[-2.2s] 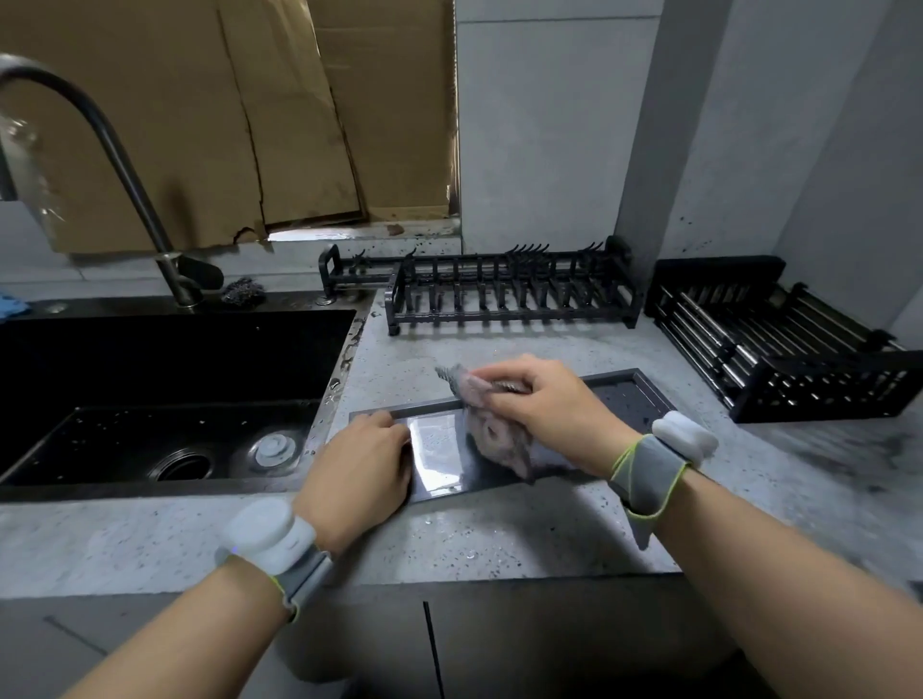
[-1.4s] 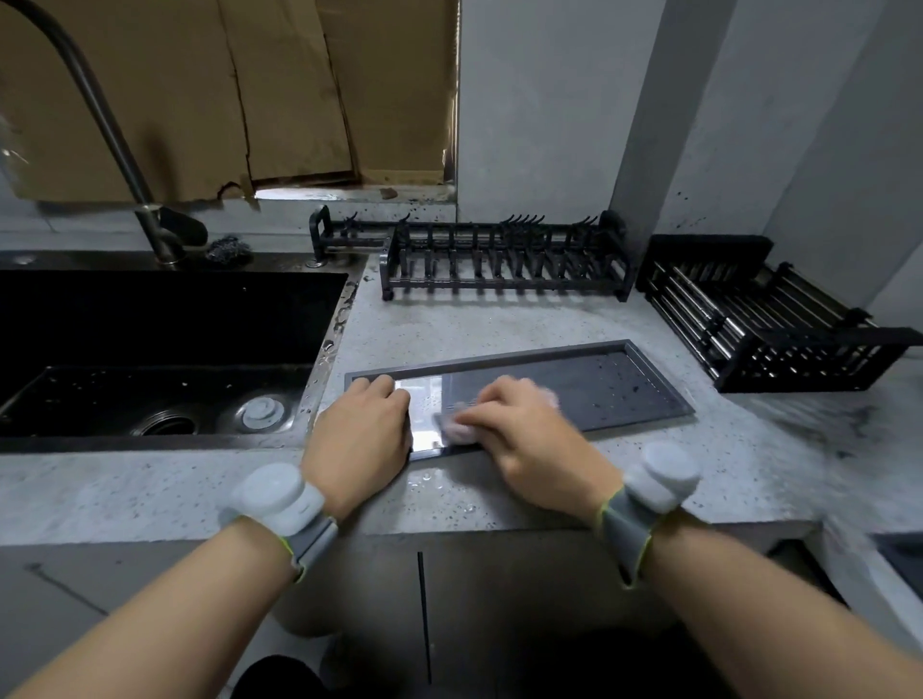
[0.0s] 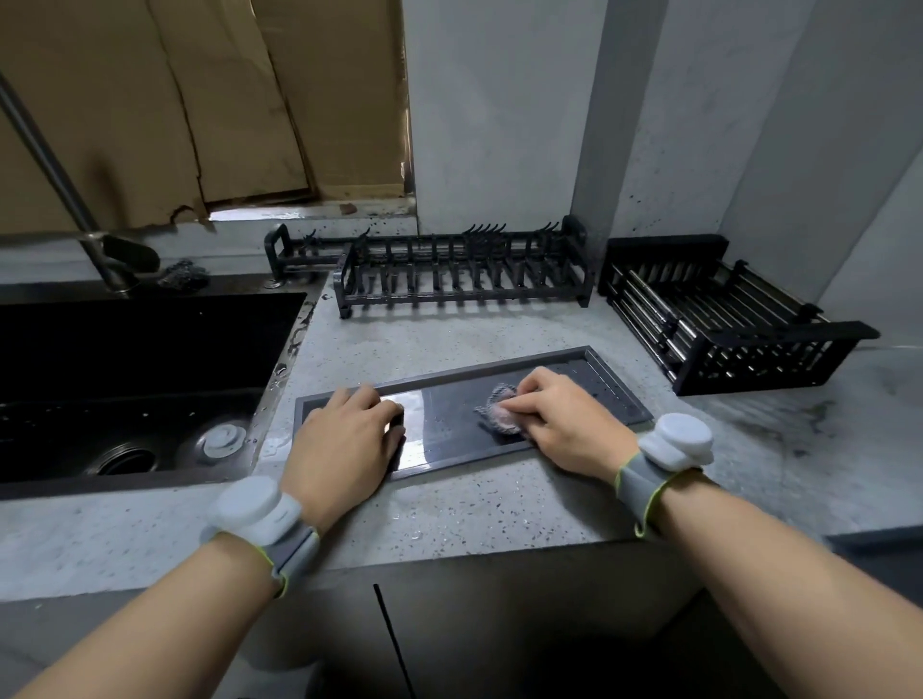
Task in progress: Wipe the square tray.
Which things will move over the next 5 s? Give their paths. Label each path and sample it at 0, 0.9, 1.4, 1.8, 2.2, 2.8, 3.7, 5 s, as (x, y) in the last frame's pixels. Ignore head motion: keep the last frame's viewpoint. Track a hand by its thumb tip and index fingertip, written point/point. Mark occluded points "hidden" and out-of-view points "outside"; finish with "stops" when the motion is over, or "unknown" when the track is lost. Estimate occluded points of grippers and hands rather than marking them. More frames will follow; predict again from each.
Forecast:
grey rectangular tray: (470, 412) (471, 416) (449, 431) (407, 442) (402, 446) (410, 442) (395, 443) (412, 444)
small pinkish-grey cloth: (503, 411) (461, 401) (532, 388) (420, 405) (497, 397) (569, 419) (494, 434) (536, 387)
left hand: (400, 425)/(395, 418) (401, 425)/(397, 420) (362, 441)/(361, 434) (372, 435)/(352, 429) (381, 441)/(362, 432) (382, 442)/(361, 435) stops
right hand: (507, 413)/(496, 414) (459, 402)/(452, 397) (527, 369)/(505, 355) (422, 408)/(423, 409) (497, 405)/(502, 414) (554, 387)/(551, 395) (501, 449)/(483, 443) (551, 393)/(543, 383)

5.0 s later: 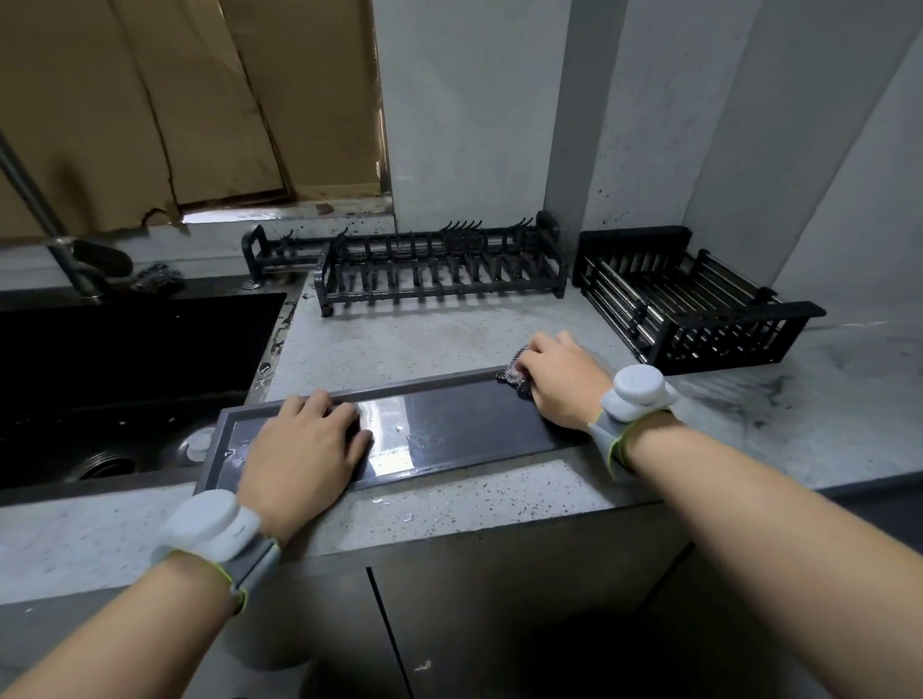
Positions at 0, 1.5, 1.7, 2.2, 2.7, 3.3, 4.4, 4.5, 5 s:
small pinkish-grey cloth: (516, 375) (511, 377) (529, 382) (507, 380) (335, 319) (121, 331) (167, 319) (166, 324) (146, 349)
left hand: (368, 431)/(346, 433) (366, 427)/(348, 430) (365, 429)/(347, 431) (373, 404)/(371, 374) (294, 323)/(305, 295) (95, 313)/(153, 354) (125, 300)/(142, 330) (124, 302)/(143, 329) (122, 353)/(148, 366)
right hand: (531, 379)/(523, 370) (523, 370)/(503, 360) (541, 366)/(523, 357) (508, 372)/(480, 346) (312, 291)/(316, 305) (126, 340)/(97, 309) (142, 296)/(139, 294) (159, 316)/(142, 294) (156, 320)/(193, 311)

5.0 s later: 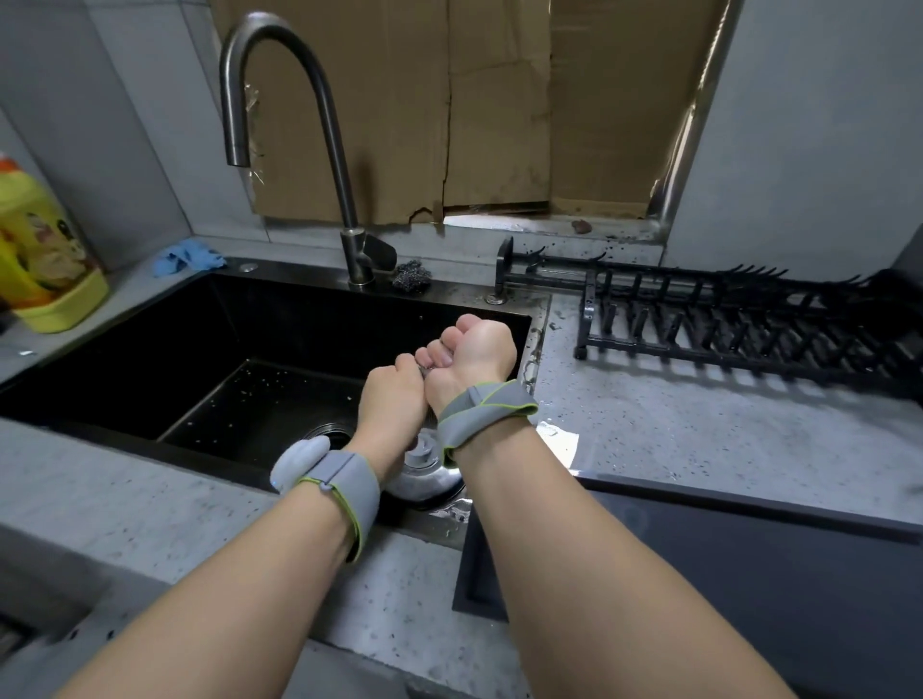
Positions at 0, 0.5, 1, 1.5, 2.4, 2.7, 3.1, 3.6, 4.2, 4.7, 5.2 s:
grey rectangular tray: (728, 576) (728, 576) (728, 576) (713, 577) (729, 606) (787, 629) (749, 621) (756, 628) (765, 628) (771, 645) (773, 628)
small pinkish-grey cloth: (424, 370) (427, 353) (601, 429) (883, 558) (905, 606) (614, 570) (709, 530) (484, 493) (491, 539) (461, 568) (478, 466)
left hand: (398, 365)/(418, 385) (416, 354)/(412, 372) (601, 422)/(613, 435) (598, 531)/(600, 505) (643, 631)/(586, 508) (669, 674)/(583, 504) (538, 645)/(492, 540) (525, 634)/(491, 470) (530, 626)/(467, 451) (521, 626)/(451, 462) (505, 621)/(482, 541)
right hand: (444, 345)/(480, 343) (431, 324)/(430, 313) (595, 414)/(591, 365) (916, 562)/(878, 518) outside/(880, 625) (651, 587)/(608, 545) (732, 541)/(701, 532) (488, 504)/(487, 501) (510, 536)/(482, 525) (504, 597)/(453, 597) (496, 499)/(478, 493)

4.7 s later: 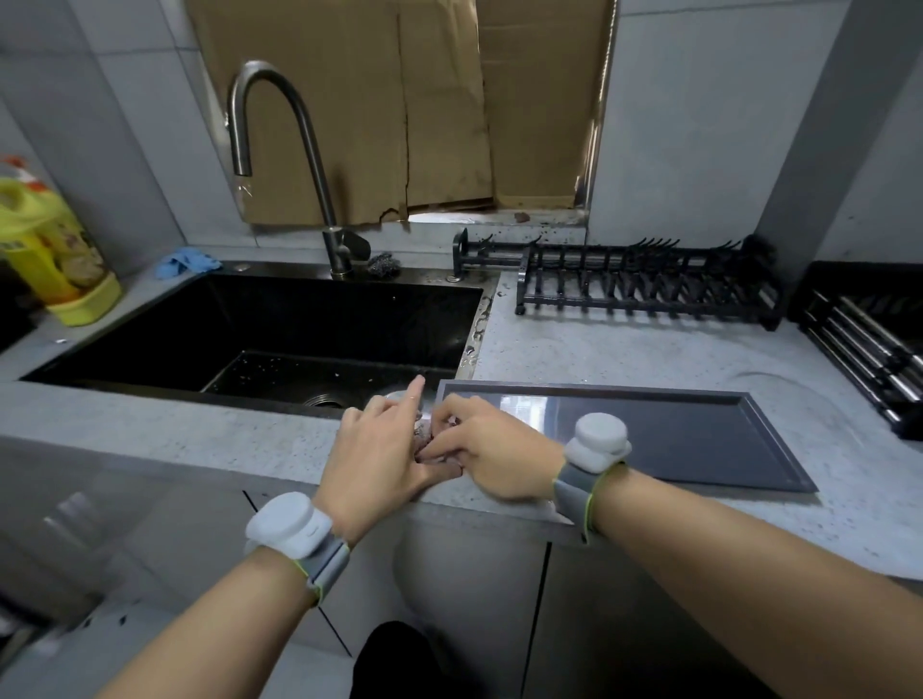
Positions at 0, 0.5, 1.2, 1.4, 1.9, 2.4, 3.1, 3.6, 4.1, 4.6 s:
grey rectangular tray: (609, 432) (617, 431) (607, 439) (628, 443) (631, 436) (640, 420) (628, 360) (623, 318) (617, 318) (580, 308)
small pinkish-grey cloth: (427, 434) (439, 381) (746, 437) (788, 465) (631, 460) (791, 412) hidden hidden hidden (719, 264)
left hand: (468, 461)/(417, 368) (459, 464)/(442, 420) (607, 494)/(594, 473) (631, 489)/(617, 481) (624, 465)/(600, 472) (626, 436)/(608, 437) (648, 314)/(640, 269) (640, 408)/(726, 305) (658, 395)/(724, 316) (602, 386)/(694, 322)
right hand: (457, 449)/(423, 454) (453, 402)/(441, 402) (787, 428)/(722, 439) (789, 440)/(785, 464) (647, 475)/(639, 462) (824, 404)/(764, 413) (710, 280)/(703, 292) (717, 240)/(716, 252) (725, 247)/(717, 246) (730, 278)/(721, 267)

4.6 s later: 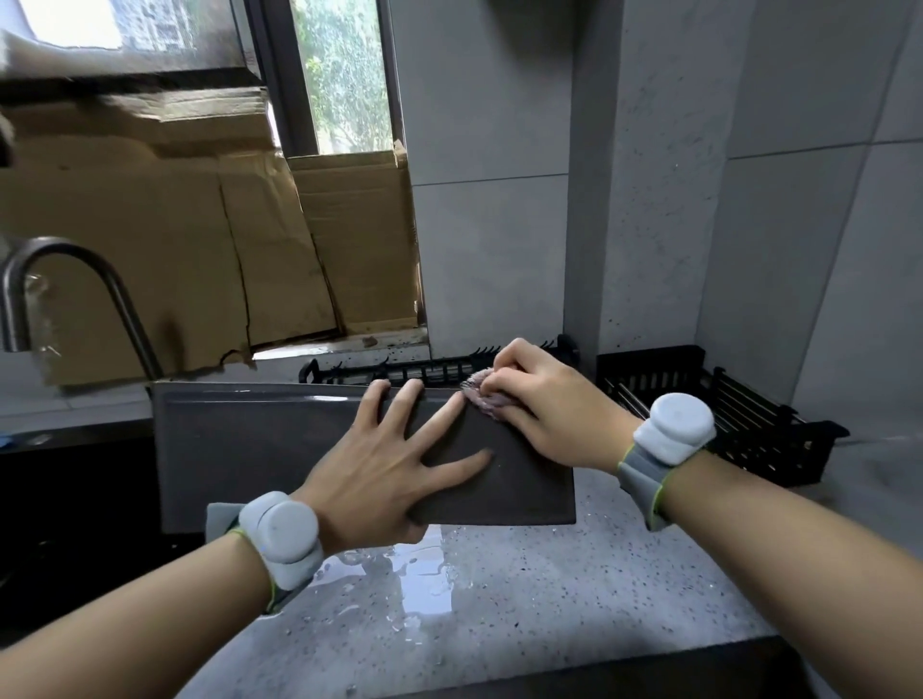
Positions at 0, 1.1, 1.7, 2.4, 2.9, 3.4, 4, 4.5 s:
grey rectangular tray: (366, 455) (350, 449) (353, 447) (359, 430) (341, 433) (341, 441) (348, 429) (352, 437)
small pinkish-grey cloth: (485, 392) (535, 387) (513, 367) (514, 411) (508, 411) (497, 433) (511, 377) (507, 369)
left hand: (416, 520)/(480, 442) (399, 507)/(437, 416) (406, 500)/(423, 411) (424, 473)/(433, 377) (407, 475)/(417, 378) (400, 491)/(415, 399) (422, 472)/(422, 373) (417, 489)/(405, 377)
right hand: (494, 403)/(487, 393) (537, 394)/(528, 386) (519, 377)/(509, 361) (526, 434)/(512, 417) (527, 432)/(513, 416) (518, 396)/(507, 374) (516, 396)/(513, 361) (535, 359)/(520, 348)

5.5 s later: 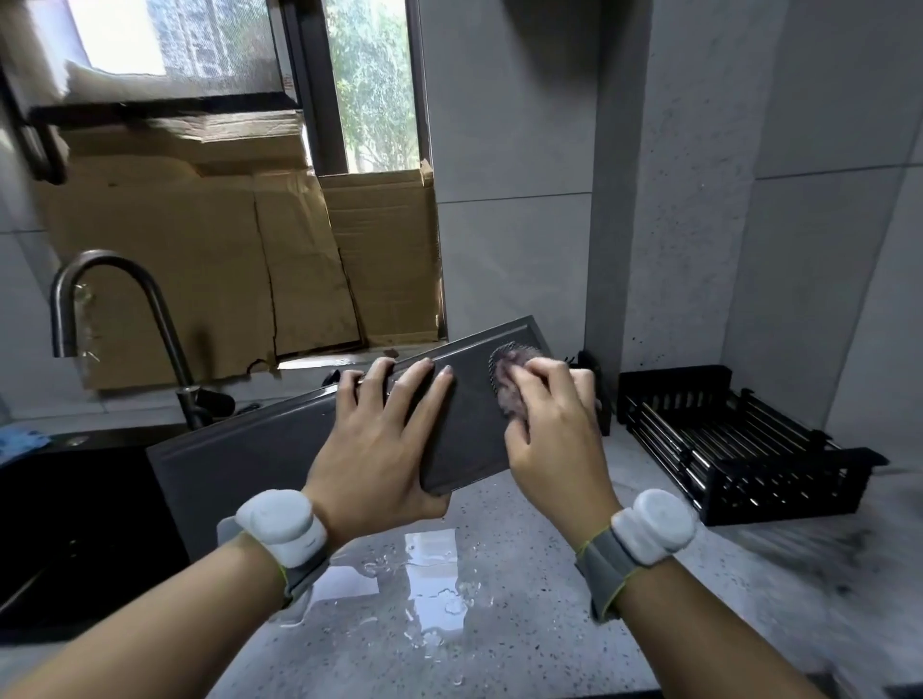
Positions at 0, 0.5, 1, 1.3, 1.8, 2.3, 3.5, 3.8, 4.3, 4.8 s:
grey rectangular tray: (378, 440) (379, 443) (376, 443) (365, 422) (393, 414) (399, 409) (424, 393) (432, 372) (432, 384) (446, 384)
small pinkish-grey cloth: (512, 376) (478, 360) (465, 370) (527, 374) (497, 404) (500, 436) (545, 378) (493, 405) (467, 441) (460, 409)
left hand: (443, 494)/(430, 381) (448, 493)/(436, 385) (438, 493)/(434, 411) (427, 475)/(405, 392) (458, 450)/(425, 370) (471, 451)/(436, 371) (408, 496)/(400, 391) (427, 479)/(413, 374) (429, 481)/(417, 377) (426, 491)/(422, 393)
right hand: (522, 418)/(515, 372) (502, 392)/(482, 355) (490, 394)/(463, 366) (563, 402)/(537, 368) (519, 433)/(504, 408) (489, 418)/(507, 400) (544, 383)/(539, 364) (497, 416)/(493, 401) (468, 446)/(463, 438) (478, 423)/(462, 400)

